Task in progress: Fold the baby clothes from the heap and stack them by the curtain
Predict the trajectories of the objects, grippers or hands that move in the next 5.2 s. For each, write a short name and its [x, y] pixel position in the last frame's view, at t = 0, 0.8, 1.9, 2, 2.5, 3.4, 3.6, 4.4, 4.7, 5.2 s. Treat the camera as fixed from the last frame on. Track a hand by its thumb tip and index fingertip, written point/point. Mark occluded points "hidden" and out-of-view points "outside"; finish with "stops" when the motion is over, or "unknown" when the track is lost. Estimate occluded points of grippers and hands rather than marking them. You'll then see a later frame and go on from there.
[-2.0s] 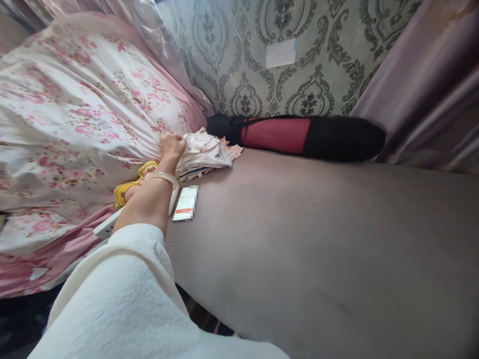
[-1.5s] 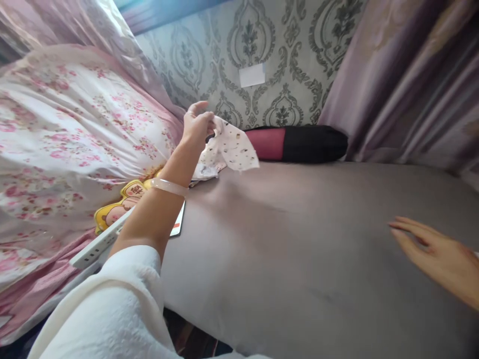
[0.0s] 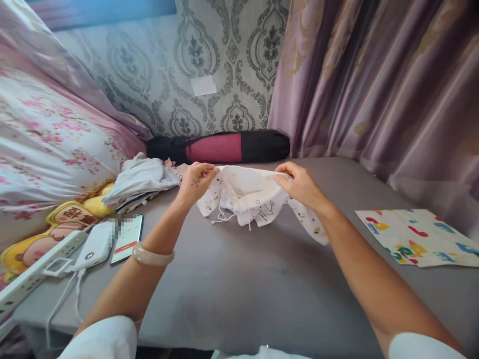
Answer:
white printed baby shirt: [253, 196] [257, 205] [264, 187] [262, 178] [261, 182] [256, 233] [257, 237] [257, 223] stops
left hand: [218, 170]/[217, 171] [229, 181]/[228, 182] [223, 160]/[218, 162] [225, 158]/[221, 159] [227, 154]/[225, 157] [228, 195]/[229, 198] [236, 202]/[236, 204] [236, 191]/[232, 194] [219, 195]/[215, 200] [219, 201]/[216, 198]
right hand: [276, 177]/[273, 175] [280, 187]/[276, 178] [300, 163]/[299, 165] [300, 160]/[299, 161] [297, 148]/[295, 151] [278, 193]/[276, 196] [273, 200]/[273, 204] [275, 193]/[275, 196] [294, 200]/[299, 205] [303, 205]/[307, 208]

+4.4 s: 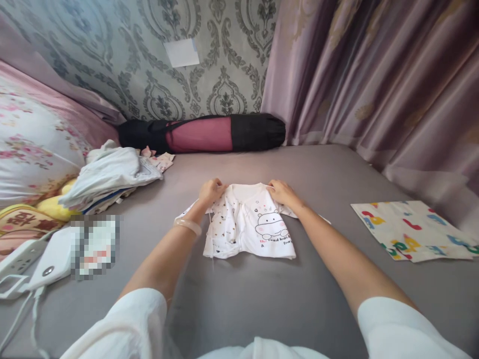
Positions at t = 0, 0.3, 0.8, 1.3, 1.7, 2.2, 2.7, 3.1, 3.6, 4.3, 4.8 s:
left hand: [226, 185]/[222, 188] [207, 191]/[202, 196] [207, 197]/[203, 193] [183, 200]/[177, 198] [179, 198]/[173, 197] [200, 249]/[200, 228] [202, 250]/[208, 234] [200, 252]/[205, 245] [239, 250]/[238, 245] [232, 243]/[231, 247] [248, 247]/[250, 252]
right hand: [268, 186]/[269, 189] [289, 194]/[294, 200] [299, 199]/[302, 202] [313, 200]/[320, 203] [321, 203]/[319, 202] [301, 251]/[292, 233] [290, 250]/[284, 232] [297, 254]/[287, 239] [246, 245]/[245, 240] [249, 230]/[250, 231] [244, 231]/[245, 233]

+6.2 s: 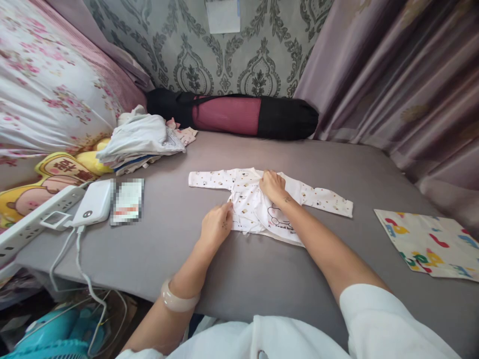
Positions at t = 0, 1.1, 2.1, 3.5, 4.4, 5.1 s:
left hand: [227, 213]/[232, 206] [253, 223]/[255, 224] [249, 211]/[254, 201] [278, 215]/[276, 207] [277, 220]/[267, 197] [278, 217]/[268, 198]
right hand: [266, 179]/[264, 179] [263, 225]/[261, 218] [294, 241]/[290, 221] [278, 184]/[272, 185] [271, 196]/[273, 184] [287, 173]/[284, 172]

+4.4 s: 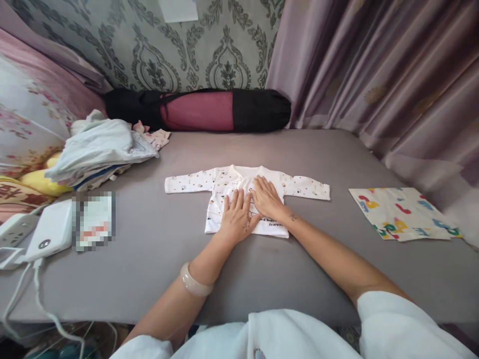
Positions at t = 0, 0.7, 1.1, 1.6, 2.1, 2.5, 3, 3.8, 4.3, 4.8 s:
left hand: [261, 214]/[249, 192] [260, 211]/[250, 193] [261, 212]/[248, 193] [252, 205]/[239, 189] [251, 203]/[239, 189] [245, 213]/[240, 197] [249, 219]/[242, 201] [272, 190]/[276, 184] [281, 190]/[280, 179] [286, 191]/[281, 177]
right hand: [253, 190]/[254, 178] [266, 165]/[264, 165] [268, 167]/[265, 167] [233, 167]/[231, 166] [237, 166]/[234, 161] [253, 211]/[254, 195] [254, 214]/[256, 197] [330, 184]/[324, 182] [325, 183]/[323, 184] [333, 174]/[335, 174]

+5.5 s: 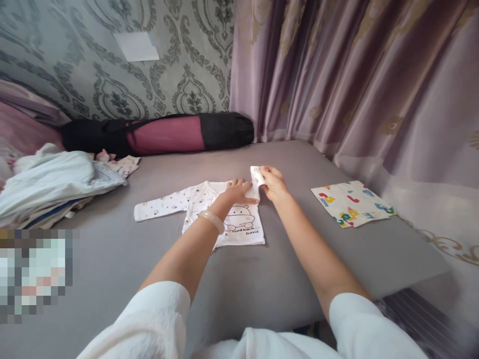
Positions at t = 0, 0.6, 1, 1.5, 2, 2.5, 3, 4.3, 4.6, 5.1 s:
left hand: [258, 202]/[252, 186] [215, 207]/[214, 194] [214, 218]/[211, 205] [212, 220]/[210, 207] [212, 220]/[209, 208] [214, 221]/[209, 208] [217, 222]/[211, 209] [219, 222]/[214, 208] [199, 216]/[205, 211] [146, 207]/[139, 207]
right hand: [260, 167]/[262, 168] [240, 176]/[241, 175] [231, 182]/[231, 180] [219, 190]/[216, 187] [209, 201]/[210, 190] [222, 200]/[223, 189] [234, 197]/[242, 185] [216, 192]/[216, 183] [198, 194]/[200, 185] [197, 195]/[200, 185]

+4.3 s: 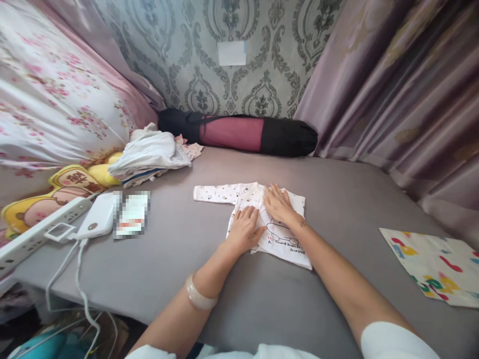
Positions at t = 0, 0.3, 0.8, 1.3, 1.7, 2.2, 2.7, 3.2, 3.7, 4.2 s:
left hand: [264, 228]/[260, 212] [247, 215]/[252, 212] [204, 191]/[198, 189] [201, 193]/[194, 195] [200, 175]/[196, 177] [230, 168]/[226, 174] [262, 180]/[260, 185] [251, 196]/[253, 189] [260, 197]/[252, 189] [263, 204]/[259, 191]
right hand: [265, 197]/[265, 188] [247, 194]/[249, 185] [246, 194]/[249, 185] [236, 195]/[242, 185] [236, 195]/[240, 185] [238, 193]/[237, 184] [280, 190]/[269, 193] [274, 198]/[269, 192] [280, 200]/[279, 193] unknown

